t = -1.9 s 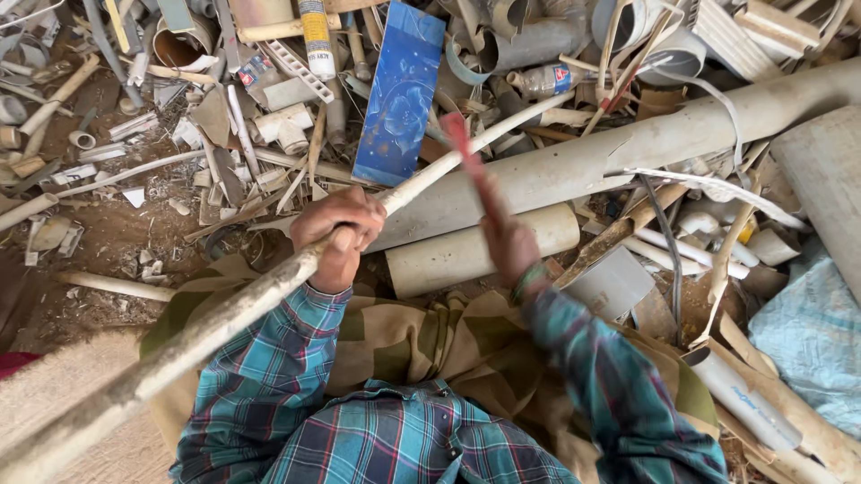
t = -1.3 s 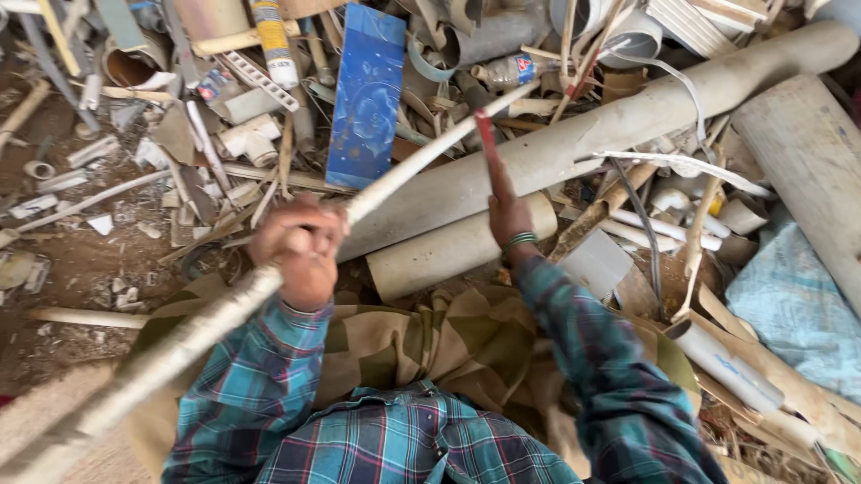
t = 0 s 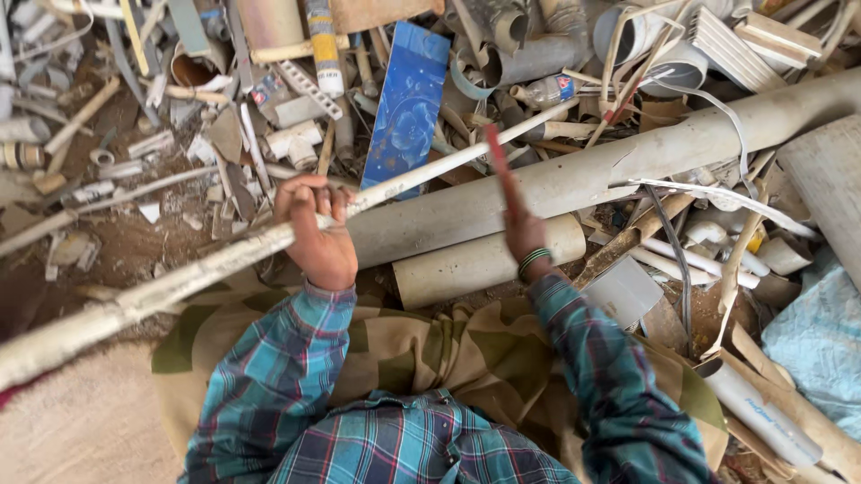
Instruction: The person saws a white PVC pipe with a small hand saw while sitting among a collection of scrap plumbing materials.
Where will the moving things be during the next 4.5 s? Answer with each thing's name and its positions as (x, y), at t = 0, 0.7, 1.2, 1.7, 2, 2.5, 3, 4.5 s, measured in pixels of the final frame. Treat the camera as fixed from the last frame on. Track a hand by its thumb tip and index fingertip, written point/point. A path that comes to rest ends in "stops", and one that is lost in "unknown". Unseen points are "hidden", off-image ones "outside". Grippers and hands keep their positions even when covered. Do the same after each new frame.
long thin white PVC pipe: (296, 231) (308, 246) (295, 239) (285, 220) (260, 230) (260, 244) (257, 246) (197, 210)
small red hand saw: (506, 181) (458, 183) (492, 175) (504, 172) (454, 171) (467, 173) (518, 169) (501, 181)
left hand: (305, 188)/(319, 185) (320, 232)/(353, 208) (310, 196)/(314, 180) (302, 179)/(297, 165) (252, 192)/(242, 156) (288, 205)/(316, 189) (287, 205)/(316, 193) (295, 148)/(294, 141)
right hand: (500, 208)/(507, 174) (479, 228)/(486, 191) (504, 207)/(505, 168) (507, 197)/(514, 157) (475, 223)/(481, 183) (481, 215)/(482, 175) (518, 200)/(522, 158) (492, 195)/(498, 187)

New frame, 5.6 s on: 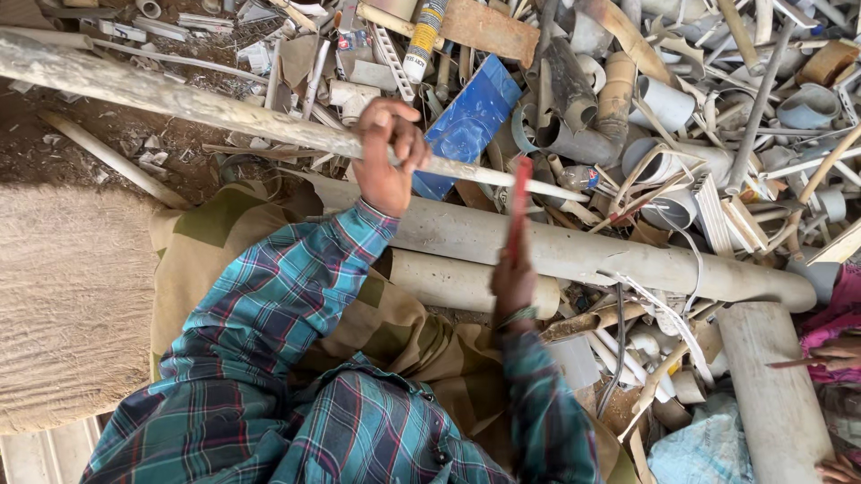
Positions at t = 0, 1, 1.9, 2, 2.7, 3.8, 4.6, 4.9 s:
long thin white PVC pipe: (336, 141) (301, 128) (349, 153) (353, 146) (357, 153) (321, 141) (391, 138) (466, 171)
small red hand saw: (517, 222) (522, 230) (539, 224) (515, 224) (541, 225) (531, 239) (590, 263) (650, 276)
left hand: (384, 112)/(411, 119) (369, 109)/(385, 110) (431, 152)/(454, 168) (429, 142)/(452, 161) (423, 137)/(445, 154) (354, 108)/(371, 111) (290, 89)/(333, 107) (458, 156)/(475, 159)
right hand: (511, 250)/(529, 219) (506, 248)/(529, 219) (528, 252)/(546, 218) (515, 264)/(532, 228) (536, 253)/(550, 216) (522, 245)/(524, 233) (625, 253)/(608, 231) (675, 258)/(658, 253)

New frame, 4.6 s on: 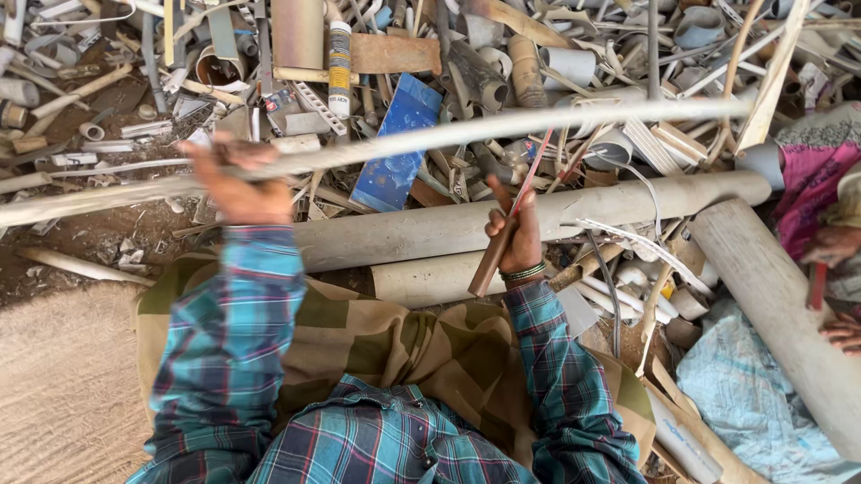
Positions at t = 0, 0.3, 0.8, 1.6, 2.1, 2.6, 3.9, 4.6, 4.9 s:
long thin white PVC pipe: (289, 164) (373, 173) (801, 249) outside (329, 174) (208, 163) (245, 173) (267, 175) (280, 178)
small red hand saw: (511, 218) (571, 213) (763, 260) (787, 249) (457, 128) (458, 190) (417, 208) (381, 222) (378, 183)
left hand: (177, 148)/(222, 151) (356, 160)/(378, 159) (420, 209)/(427, 201) (445, 217)/(455, 208) (415, 156)/(422, 135) outside/(50, 68) (280, 134)/(297, 145) (308, 140)/(325, 149) (323, 151)/(339, 159)
right hand: (535, 198)/(517, 184) (584, 189)/(570, 190) (808, 238)/outside (825, 214)/outside (448, 189)/(477, 138) (458, 209)/(472, 170) (421, 237)/(413, 198) (398, 240)/(399, 200) (393, 235)/(400, 196)

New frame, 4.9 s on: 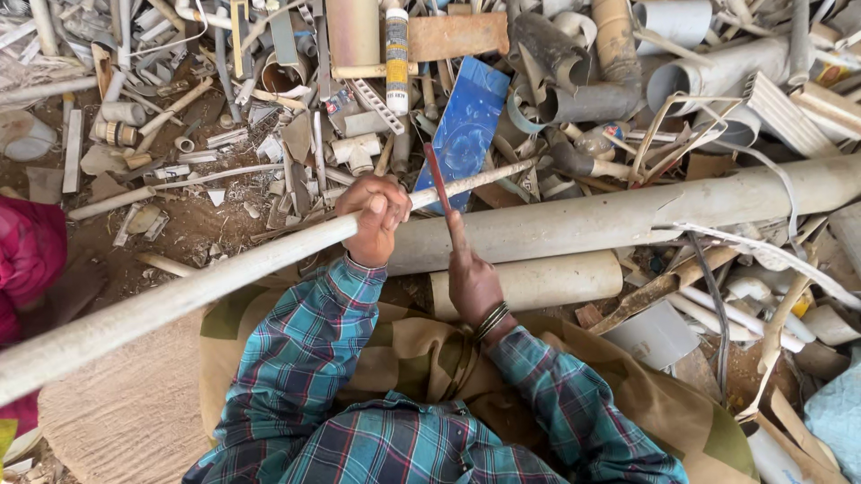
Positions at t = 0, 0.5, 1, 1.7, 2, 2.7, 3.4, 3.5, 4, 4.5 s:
long thin white PVC pipe: (336, 230) (303, 220) (326, 227) (358, 259) (360, 254) (318, 222) (318, 222) (316, 229) (319, 226) (326, 228)
small red hand saw: (445, 204) (455, 202) (479, 202) (491, 200) (437, 200) (416, 228) (412, 235) (451, 218) (422, 234) (452, 213)
left hand: (376, 200)/(395, 202) (322, 209)/(358, 200) (372, 212)/(393, 207) (423, 239)/(434, 238) (418, 233)/(429, 234) (331, 181)/(351, 182) (334, 181)/(348, 181) (339, 184)/(355, 183) (332, 184)/(347, 184) (342, 186)/(359, 186)
right hand: (462, 257)/(469, 219) (468, 250)/(466, 209) (479, 246)/(481, 210) (499, 230)/(497, 192) (463, 250)/(465, 206) (450, 276)/(444, 233) (446, 276)/(432, 240) (466, 256)/(453, 217) (454, 277)/(441, 230) (473, 256)/(464, 209)

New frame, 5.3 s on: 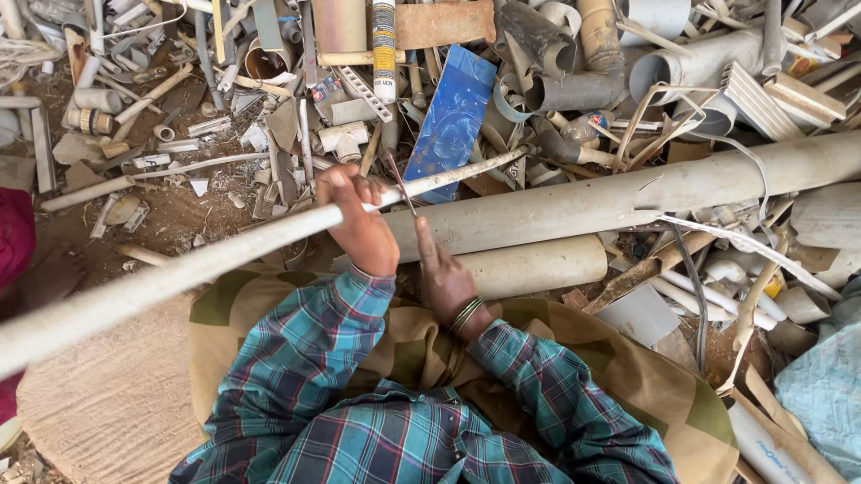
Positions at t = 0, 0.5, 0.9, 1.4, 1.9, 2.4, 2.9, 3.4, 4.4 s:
long thin white PVC pipe: (320, 218) (326, 235) (309, 216) (307, 220) (321, 221) (323, 226) (316, 217) (351, 251) (347, 244)
small red hand saw: (414, 215) (489, 203) (460, 198) (479, 203) (442, 200) (442, 199) (480, 202) (488, 194) (437, 199)
left hand: (334, 176)/(354, 175) (345, 188)/(366, 192) (339, 184)/(363, 186) (345, 195)/(371, 189) (357, 185)/(378, 189) (362, 190)/(383, 193) (350, 178)/(367, 186) (407, 238)/(421, 236) (387, 205)/(400, 211)
right hand: (438, 257)/(434, 217) (477, 236)/(488, 198) (462, 231)/(474, 190) (478, 229)/(488, 190) (460, 237)/(457, 202) (456, 239)/(459, 196) (480, 225)/(484, 183) (490, 220)/(486, 185) (451, 248)/(460, 212)

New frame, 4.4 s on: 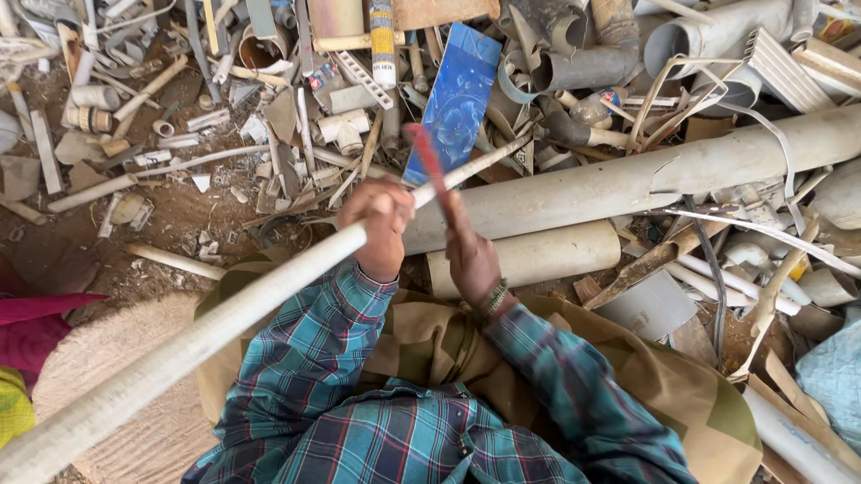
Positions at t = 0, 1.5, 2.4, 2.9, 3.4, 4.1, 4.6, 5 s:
long thin white PVC pipe: (347, 241) (324, 238) (317, 235) (343, 241) (336, 241) (308, 222) (304, 208) (302, 204)
small red hand saw: (440, 188) (431, 204) (448, 222) (486, 178) (478, 184) (436, 204) (478, 189) (470, 187)
left hand: (387, 199)/(401, 204) (346, 191)/(365, 197) (352, 191)/(371, 197) (398, 228)/(410, 228) (394, 221)/(412, 219) (336, 205)/(367, 174) (331, 179)/(359, 173) (326, 173)/(353, 169)
right hand: (456, 238)/(463, 201) (445, 269)/(454, 226) (458, 244)/(455, 214) (496, 212)/(501, 172) (481, 219)/(489, 179) (453, 246)/(453, 205) (479, 229)/(487, 187) (477, 228)/(477, 183)

